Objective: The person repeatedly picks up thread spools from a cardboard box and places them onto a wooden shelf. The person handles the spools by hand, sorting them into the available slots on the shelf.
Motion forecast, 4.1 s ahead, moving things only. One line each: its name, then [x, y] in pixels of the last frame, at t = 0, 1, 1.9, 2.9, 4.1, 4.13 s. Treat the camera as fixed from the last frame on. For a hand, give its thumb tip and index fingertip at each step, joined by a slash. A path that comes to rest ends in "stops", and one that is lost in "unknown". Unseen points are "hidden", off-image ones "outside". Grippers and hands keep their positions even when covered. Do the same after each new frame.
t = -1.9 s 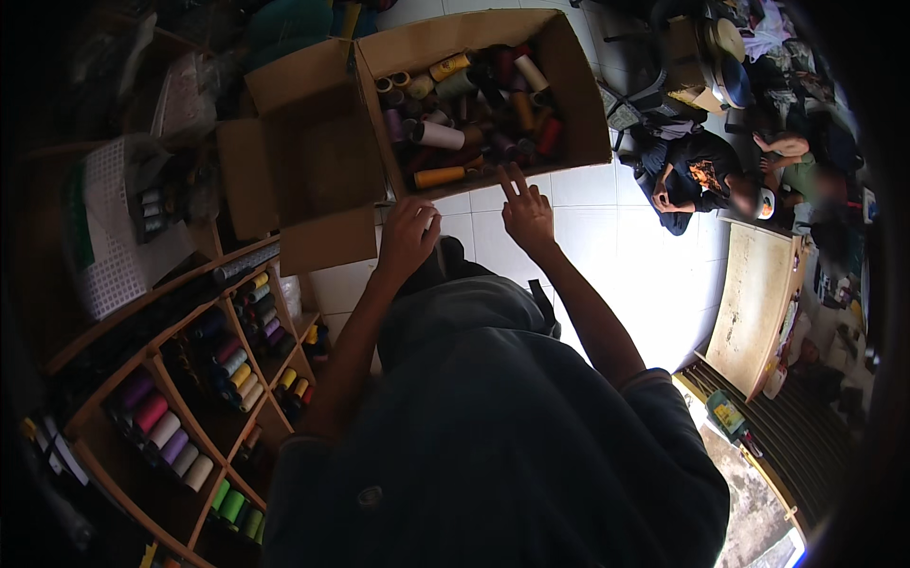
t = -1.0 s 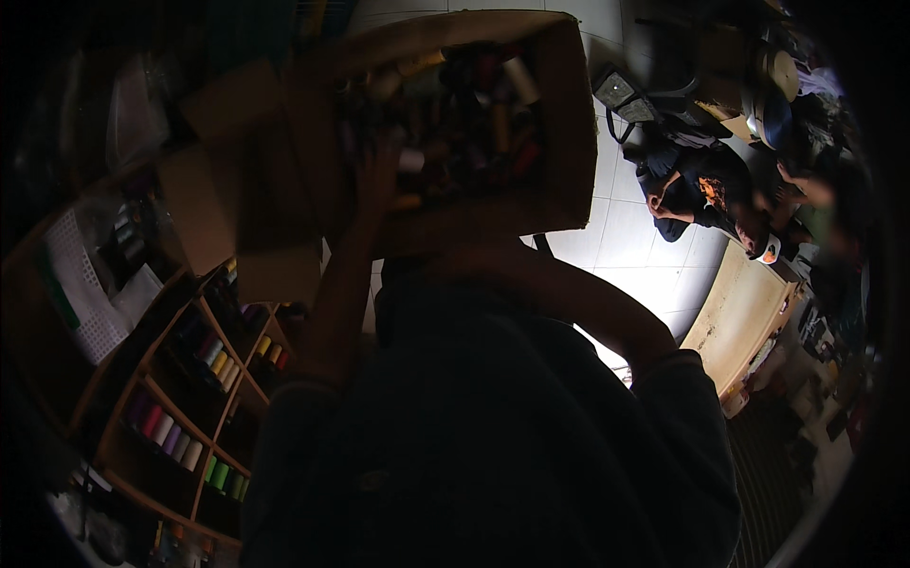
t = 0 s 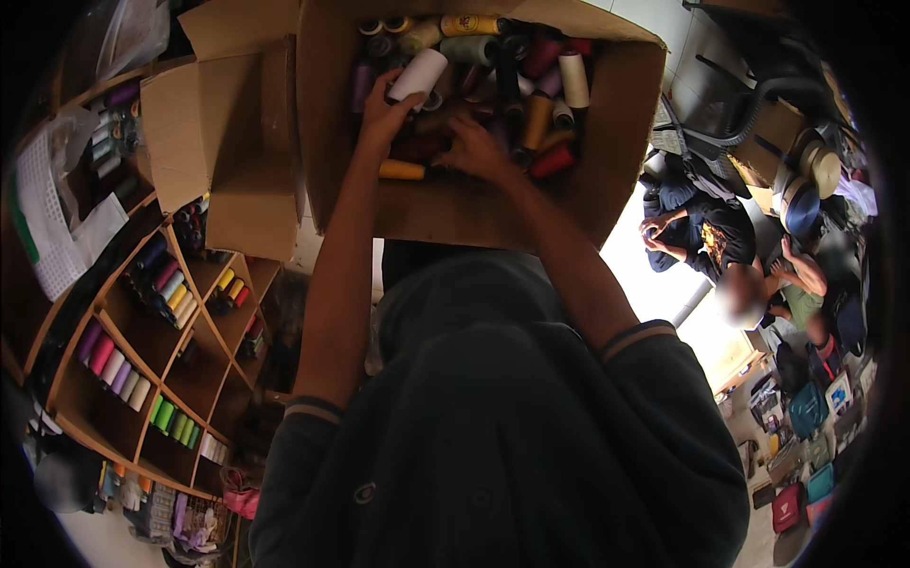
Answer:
white thread spool: [417, 77] [423, 124] [453, 78] stops
large maroon thread spool: [417, 148] hidden [407, 145] [357, 149] [443, 198] [445, 201]
slim yellow thread spool: [401, 170] [401, 170] hidden [405, 142] [455, 153] [455, 153]
left hand: [425, 96]/[403, 74] [378, 147]/[376, 124] [418, 147]/[420, 130] [352, 141]/[369, 134] [446, 219]/[438, 181] [448, 221]/[440, 182]
right hand: [441, 159]/[440, 128] [455, 151]/[447, 124] [443, 122]/[452, 105] [415, 164]/[427, 143] [470, 150]/[468, 148] [469, 149]/[467, 147]

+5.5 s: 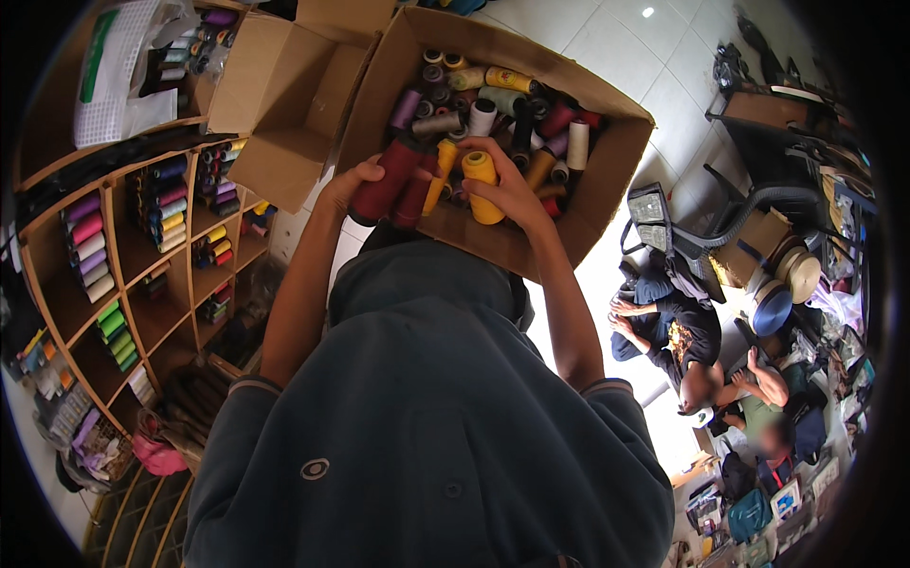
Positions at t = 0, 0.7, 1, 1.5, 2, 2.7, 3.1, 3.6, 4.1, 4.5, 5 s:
large maroon thread spool: [384, 180] [370, 186] [318, 206] [223, 299] [223, 364] [212, 368] [196, 355] [196, 321] [194, 320] [195, 312] [173, 290]
slim maroon thread spool: [414, 192] [410, 186] [357, 192] [252, 267] [235, 343] [213, 347] [197, 340] [198, 323] [200, 310] [199, 302] [174, 291]
slim yellow thread spool: [439, 175] [464, 172] [463, 163] [404, 232] [261, 311] [201, 337] [183, 339] [188, 328] [187, 321] [184, 312] [169, 308]
thick yellow thread spool: [482, 187] [501, 176] [498, 170] [420, 234] [263, 307] [193, 327] [181, 323] [170, 283] [166, 273] [160, 283] [156, 302]
left hand: [377, 173]/[423, 175] [358, 174]/[413, 171] [293, 206]/[352, 188] [199, 315]/[235, 289] [208, 375]/[225, 355] [206, 387]/[203, 348] [186, 366]/[188, 336] [189, 323]/[192, 315] [190, 319]/[191, 313] [194, 314]/[191, 307] [172, 292]/[169, 292]
right hand: [464, 186]/[461, 147] [488, 158]/[489, 138] [499, 142]/[490, 121] [422, 204]/[410, 178] [249, 292]/[244, 274] [192, 330]/[182, 321] [183, 324]/[172, 314] [171, 285]/[163, 279] [150, 272]/[143, 266] [163, 291]/[159, 284] [167, 293]/[169, 280]

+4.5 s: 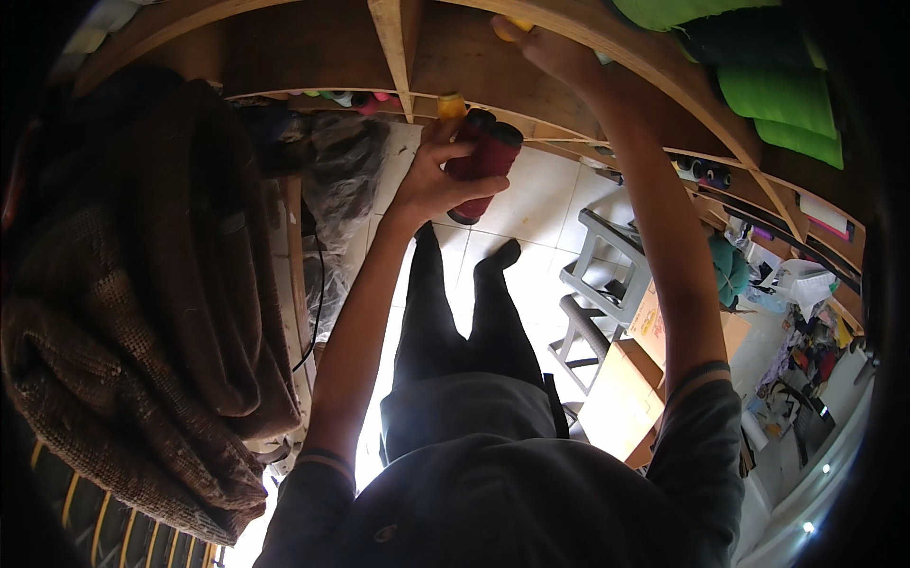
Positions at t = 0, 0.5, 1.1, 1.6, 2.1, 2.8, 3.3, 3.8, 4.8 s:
large maroon thread spool: [486, 173] [513, 79] [484, 25] [481, 21] [462, 20] stops
slim maroon thread spool: [468, 145] [472, 52] [469, 64] [477, 72] [473, 62] [478, 26] stops
slim yellow thread spool: [451, 111] [442, 37] [434, 55] [445, 66] [446, 55] [432, 113] [433, 90] [443, 14] [438, 20]
left hand: [498, 185]/[488, 154] [526, 91]/[503, 61] [484, 90]/[503, 73] [488, 100]/[508, 87] [485, 88]/[500, 77] [463, 140]/[471, 123] [451, 123]/[473, 109] [462, 57]/[464, 34] [442, 33]/[443, 5]
right hand: [491, 29]/[501, 15] [520, 70]/[528, 66] [494, 12]/[507, 3] [484, 12]/[492, 1] [474, 71]/[501, 65] [454, 3]/[487, 18] outside/[469, 1] outside outside

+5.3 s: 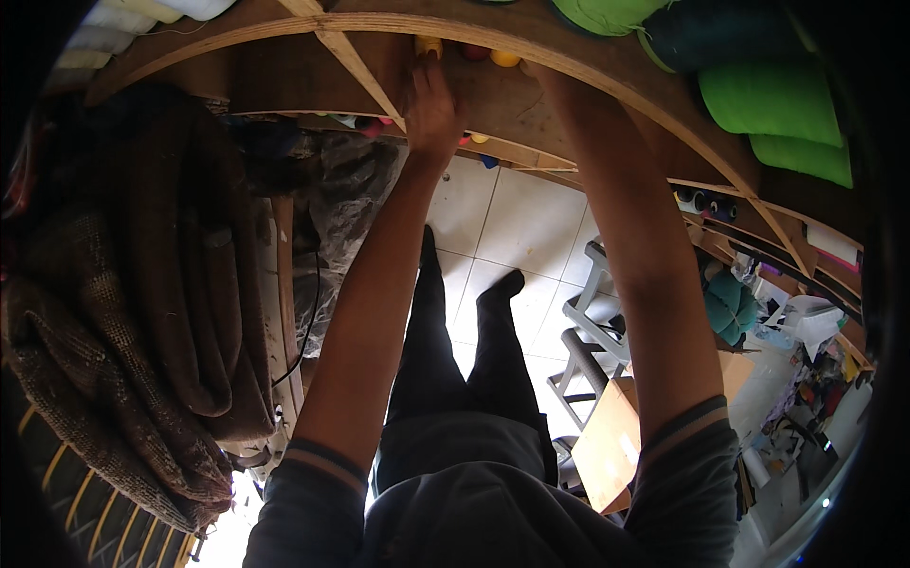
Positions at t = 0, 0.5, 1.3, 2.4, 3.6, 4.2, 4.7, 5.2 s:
beige thread spool: [541, 69] [541, 69] [541, 69] [541, 69] [541, 69] [551, 58] [573, 60] [555, 64]
left hand: [460, 93]/[432, 54] [461, 101]/[430, 56] [478, 95]/[444, 55] [462, 100]/[437, 63] [456, 116]/[436, 83] stops
right hand: [469, 14]/[488, 15] [460, 17]/[476, 17] [487, 44]/[502, 41] [587, 79]/[592, 92] [563, 74]/[571, 81] [540, 57]/[548, 51] [549, 63]/[567, 62] [518, 69]/[535, 78]

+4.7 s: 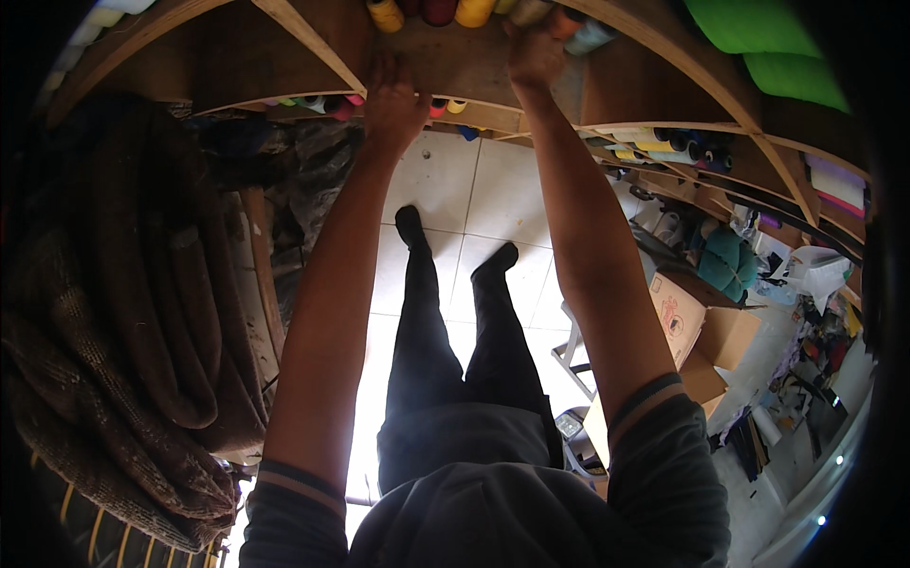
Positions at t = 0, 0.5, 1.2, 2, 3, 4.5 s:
beige thread spool: [529, 13] [511, 20] stops
left hand: [419, 91]/[396, 58] [415, 93]/[392, 60] [416, 93]/[394, 62] [416, 94]/[392, 61] [417, 91]/[393, 63] [417, 58]/[416, 42]
right hand: [505, 22]/[525, 19] [473, 31]/[493, 39] [458, 10]/[479, 7] [418, 41]/[449, 43] [396, 23]/[412, 23] [437, 44]/[441, 42]

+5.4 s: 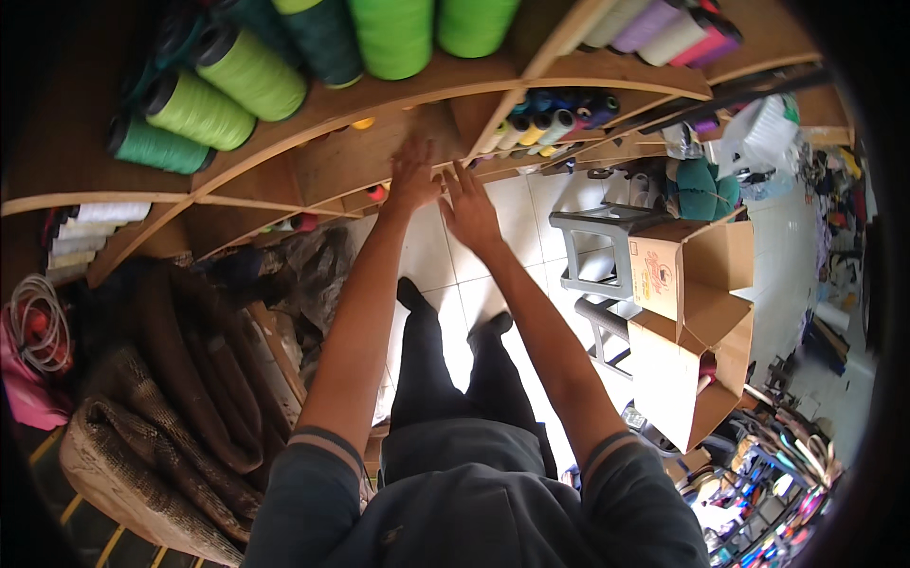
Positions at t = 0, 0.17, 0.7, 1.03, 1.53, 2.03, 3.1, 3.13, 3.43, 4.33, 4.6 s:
white thread spool: hidden hidden [687, 342] [687, 342] [687, 342] [687, 342] [686, 345] [688, 348] [697, 363] [733, 378] [734, 372]
tan thread spool: hidden hidden hidden [667, 355] [667, 355] [667, 355] [684, 338] [684, 340] [674, 352] [732, 378] [726, 382]
grey thread spool: hidden hidden [687, 331] [687, 331] [687, 331] [687, 331] [687, 331] [687, 331] [680, 336] [738, 361] [737, 354]
left hand: [425, 175]/[414, 142] [462, 181]/[461, 158] [551, 328]/[531, 343] [638, 361]/[622, 362] [690, 371]/[683, 365] [646, 357]/[657, 346] [670, 350]/[674, 327] [670, 350]/[675, 328] [660, 355]/[665, 341] [727, 368]/[720, 359] [730, 367]/[714, 359]
right hand: [434, 200]/[441, 171] [491, 253]/[499, 229] [658, 384]/[668, 371] [662, 408]/[685, 396] [657, 432]/[673, 421] [658, 387]/[653, 383] [673, 344]/[675, 344] [675, 347]/[677, 348] [684, 364]/[685, 364] [729, 367]/[721, 353] [728, 360]/[723, 344]

